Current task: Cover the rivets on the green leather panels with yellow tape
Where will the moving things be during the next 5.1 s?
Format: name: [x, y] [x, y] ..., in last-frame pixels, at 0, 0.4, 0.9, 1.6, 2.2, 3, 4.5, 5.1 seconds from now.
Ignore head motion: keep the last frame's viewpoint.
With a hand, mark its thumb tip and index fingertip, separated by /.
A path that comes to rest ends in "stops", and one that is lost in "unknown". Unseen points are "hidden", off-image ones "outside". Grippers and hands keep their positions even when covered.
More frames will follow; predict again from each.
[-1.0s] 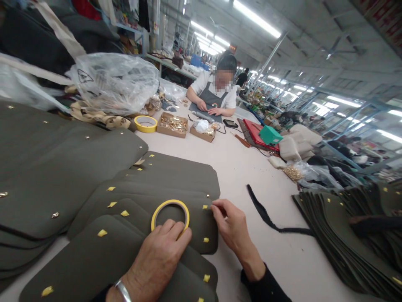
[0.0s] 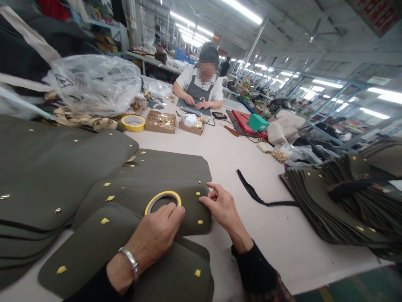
yellow tape roll: [163, 207] [169, 203] [179, 213] [180, 209] [174, 204] [173, 208] [175, 207] [175, 198]
left hand: [179, 217]/[182, 220] [177, 217]/[186, 206] [187, 232]/[197, 210] [192, 221]/[196, 223] [188, 217]/[192, 221] [186, 224]/[190, 228] [196, 224]/[196, 227] [185, 215]/[188, 218]
right hand: [203, 199]/[205, 188] [207, 240]/[200, 221] [199, 229]/[189, 227] [209, 206]/[208, 210] [207, 217]/[204, 221] [204, 221]/[200, 225] unknown

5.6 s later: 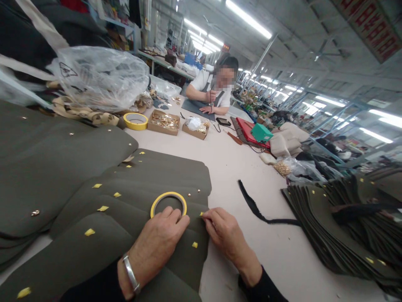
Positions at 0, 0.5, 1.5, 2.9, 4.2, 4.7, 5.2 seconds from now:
yellow tape roll: [168, 209] [168, 208] [169, 209] [162, 203] [158, 213] stops
left hand: [176, 225]/[182, 230] [182, 220]/[186, 224] [181, 223]/[185, 226] [169, 219]/[175, 223] [173, 225]/[177, 226] [174, 230]/[177, 234] [170, 229]/[174, 234]
right hand: [208, 218]/[202, 220] [207, 230]/[204, 239] [193, 222]/[187, 226] [193, 197]/[189, 199] [186, 226]/[177, 231] [194, 222]/[190, 225] [189, 225]/[185, 232]

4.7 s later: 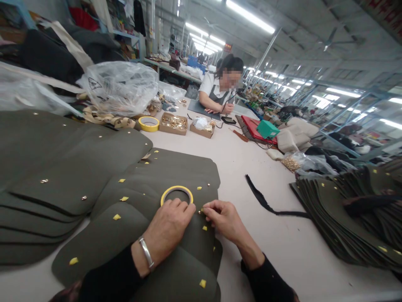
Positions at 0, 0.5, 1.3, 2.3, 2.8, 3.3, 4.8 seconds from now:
left hand: [189, 213]/[192, 218] [185, 214]/[189, 219] [185, 214]/[189, 217] [186, 213]/[190, 217] [183, 213]/[187, 217] [191, 210]/[203, 195] [192, 219]/[194, 223]
right hand: [206, 208]/[203, 211] [202, 212]/[199, 217] [202, 211]/[200, 212] [205, 212]/[201, 213] [201, 212]/[199, 221] [205, 212]/[198, 207] [214, 224]/[211, 231]

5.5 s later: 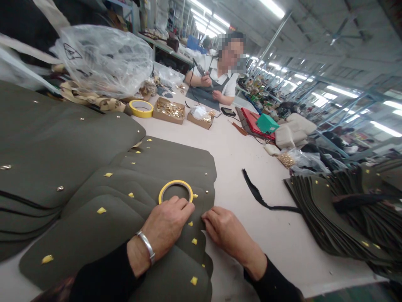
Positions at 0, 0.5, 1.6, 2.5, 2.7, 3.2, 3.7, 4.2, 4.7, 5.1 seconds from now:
yellow tape roll: [175, 195] [177, 195] [186, 199] [175, 192] [174, 192] [159, 176] [187, 186] [188, 192] [188, 183] [181, 184]
left hand: [185, 214]/[188, 217] [188, 209]/[195, 208] [198, 209]/[199, 217] [184, 207]/[188, 210] [184, 206]/[188, 210] [177, 181]/[178, 184] [196, 197]/[202, 185] [202, 205]/[206, 204] [201, 194]/[202, 198] [191, 195]/[194, 199]
right hand: [208, 219]/[205, 227] [209, 216]/[205, 223] [210, 201]/[208, 205] [213, 192]/[209, 192] [208, 193]/[204, 196] [211, 192]/[211, 186] [217, 206]/[212, 201] [210, 207]/[204, 211] [215, 188]/[213, 192] [210, 197]/[207, 200]

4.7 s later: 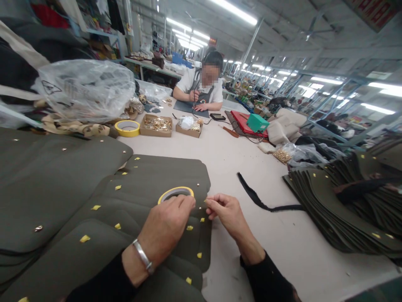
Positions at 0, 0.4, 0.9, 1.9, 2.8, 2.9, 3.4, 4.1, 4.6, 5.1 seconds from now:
yellow tape roll: [176, 200] [171, 201] [169, 201] [175, 202] [180, 202] [175, 197] [171, 199] [170, 200] [167, 197] [162, 190]
left hand: [190, 210]/[192, 213] [182, 211]/[186, 216] [181, 212]/[185, 216] [184, 211]/[192, 203] [190, 213]/[192, 220] [188, 211]/[190, 215] [183, 214]/[185, 218] [180, 213]/[183, 217] [180, 204]/[181, 208] [176, 196]/[178, 199]
right hand: [206, 200]/[204, 204] [203, 210]/[200, 214] [203, 210]/[200, 200] [205, 207]/[200, 210] [202, 201]/[202, 207] [204, 198]/[204, 203] [201, 200]/[197, 203] [199, 200]/[200, 199] [202, 201]/[197, 204] [207, 215]/[204, 223]

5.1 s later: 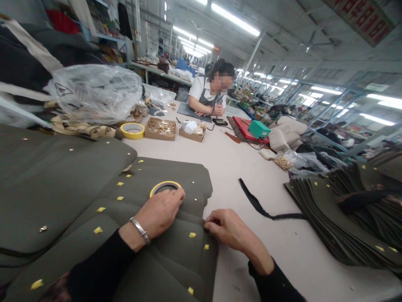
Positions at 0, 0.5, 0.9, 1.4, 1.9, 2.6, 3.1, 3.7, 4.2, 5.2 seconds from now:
yellow tape roll: [166, 194] [171, 205] [170, 206] [164, 205] [165, 205] [167, 204] [168, 207] stops
left hand: [180, 200]/[181, 203] [181, 216]/[193, 195] [182, 216]/[186, 217] [177, 216]/[180, 221] [174, 217]/[179, 221] [179, 218]/[179, 225] [180, 218]/[191, 198] [184, 217]/[186, 221] [185, 217]/[185, 222] [183, 221]/[184, 227]
right hand: [210, 221]/[207, 229] [195, 214]/[188, 211] [195, 219]/[188, 222] [198, 200]/[198, 204] [198, 199]/[196, 195] [197, 194]/[194, 195] [193, 213]/[184, 210] [197, 219]/[191, 224] [200, 208]/[199, 211] [205, 215]/[201, 215]

